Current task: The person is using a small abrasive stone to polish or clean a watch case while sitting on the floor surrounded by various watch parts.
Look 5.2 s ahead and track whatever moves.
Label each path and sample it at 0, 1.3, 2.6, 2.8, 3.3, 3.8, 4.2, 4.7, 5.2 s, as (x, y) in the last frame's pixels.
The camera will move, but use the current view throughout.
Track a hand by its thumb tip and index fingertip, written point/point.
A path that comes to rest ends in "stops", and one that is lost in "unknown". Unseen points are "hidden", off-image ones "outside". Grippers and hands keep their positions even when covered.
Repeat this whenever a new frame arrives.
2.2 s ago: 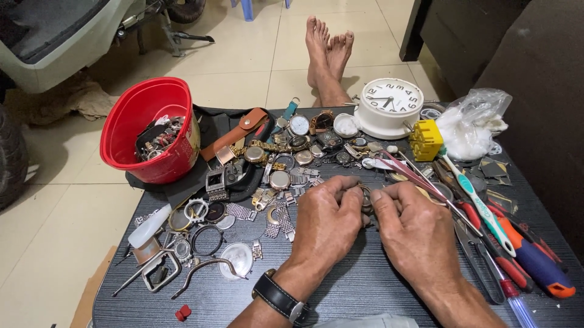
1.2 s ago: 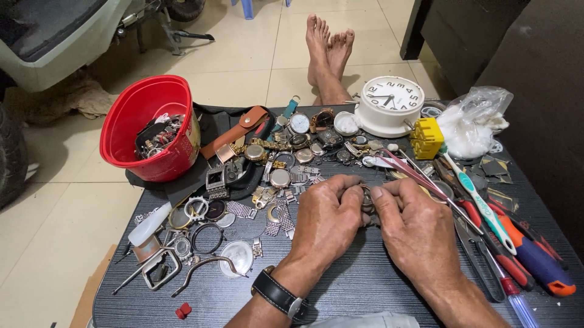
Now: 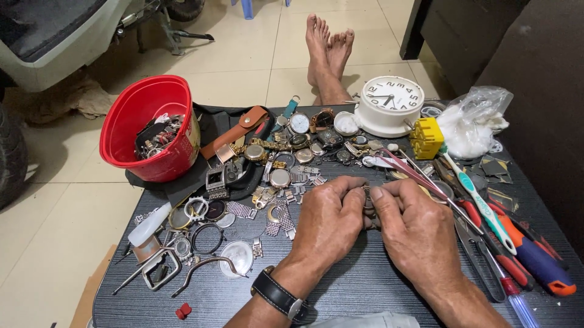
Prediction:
left hand: (358, 195)/(366, 187) (353, 186)/(362, 184) (349, 185)/(358, 179) (348, 186)/(359, 183) (351, 188)/(361, 186) (349, 186)/(360, 182) (352, 188)/(363, 188) (357, 198)/(371, 182) (354, 195)/(366, 184)

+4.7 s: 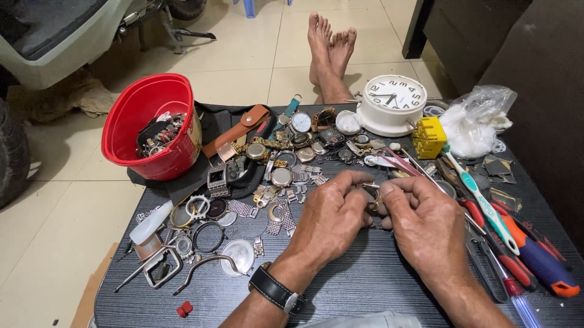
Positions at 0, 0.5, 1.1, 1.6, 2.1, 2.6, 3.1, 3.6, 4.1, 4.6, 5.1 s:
left hand: (358, 196)/(371, 181) (355, 194)/(367, 183) (353, 194)/(368, 185) (357, 192)/(371, 184) (355, 193)/(369, 184) (351, 191)/(368, 186) (351, 188)/(364, 184) (376, 201)/(366, 183) (371, 196)/(361, 180) stops

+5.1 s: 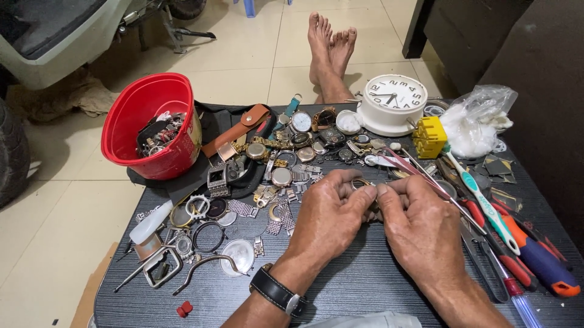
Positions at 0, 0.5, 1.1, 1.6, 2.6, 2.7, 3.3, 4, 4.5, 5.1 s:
left hand: (370, 193)/(359, 176) (374, 192)/(359, 175) (378, 193)/(361, 182) (377, 193)/(359, 180) (379, 194)/(363, 181) (381, 195)/(365, 183) (379, 194)/(363, 185) (367, 193)/(361, 174) (368, 195)/(366, 180) (359, 192)/(369, 183)

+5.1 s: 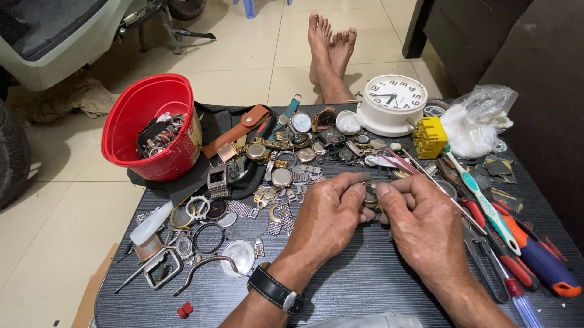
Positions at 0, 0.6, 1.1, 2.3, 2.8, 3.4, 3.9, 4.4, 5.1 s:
left hand: (359, 191)/(369, 182) (359, 188)/(365, 182) (361, 189)/(373, 182) (362, 190)/(371, 183) (363, 187)/(368, 180) (360, 189)/(373, 184) (360, 189)/(377, 186) (369, 198)/(370, 186) (365, 194)/(375, 188)
right hand: (384, 192)/(387, 202) (385, 190)/(387, 197) (389, 188)/(391, 194) (391, 188)/(396, 197) (393, 187)/(397, 197) (389, 188)/(390, 197) (385, 192)/(386, 197) (391, 188)/(392, 189) (393, 188)/(394, 195)

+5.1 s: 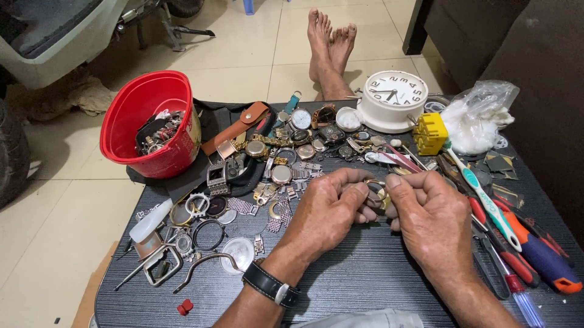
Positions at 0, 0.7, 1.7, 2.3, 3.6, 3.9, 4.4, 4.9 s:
left hand: (364, 191)/(373, 185) (363, 188)/(374, 183) (363, 188)/(374, 185) (381, 205)/(378, 181) (376, 202)/(371, 177) (373, 208)/(374, 178) (372, 209)/(373, 175) (378, 201)/(371, 176)

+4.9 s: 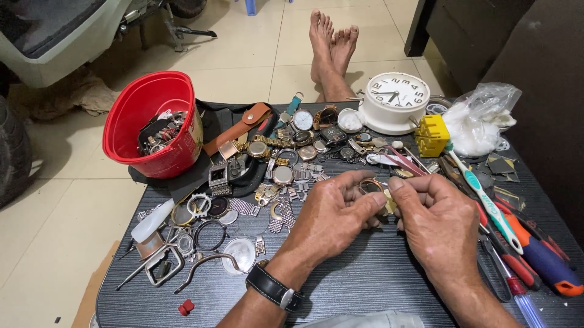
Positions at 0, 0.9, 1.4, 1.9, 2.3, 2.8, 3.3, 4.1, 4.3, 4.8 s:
round metal watch case: (371, 189) (365, 184) (363, 184) (365, 182) (362, 180) (363, 178) (366, 179) (367, 180) (368, 183) (369, 185)
left hand: (381, 202)/(374, 177) (371, 198)/(367, 169) (372, 199)/(368, 172) (369, 177)/(371, 200) (361, 176)/(371, 190) (365, 183)/(365, 170) (372, 190)/(368, 169) (372, 194)/(369, 171) (374, 197)/(370, 174) (374, 200)/(373, 175)
right hand: (396, 187)/(396, 196) (390, 188)/(391, 195) (391, 188)/(394, 196) (394, 185)/(391, 181) (393, 192)/(389, 185) (390, 195)/(386, 190) (388, 196)/(387, 193) (390, 197)/(390, 190) (388, 197)/(387, 194) (391, 202)/(387, 197)

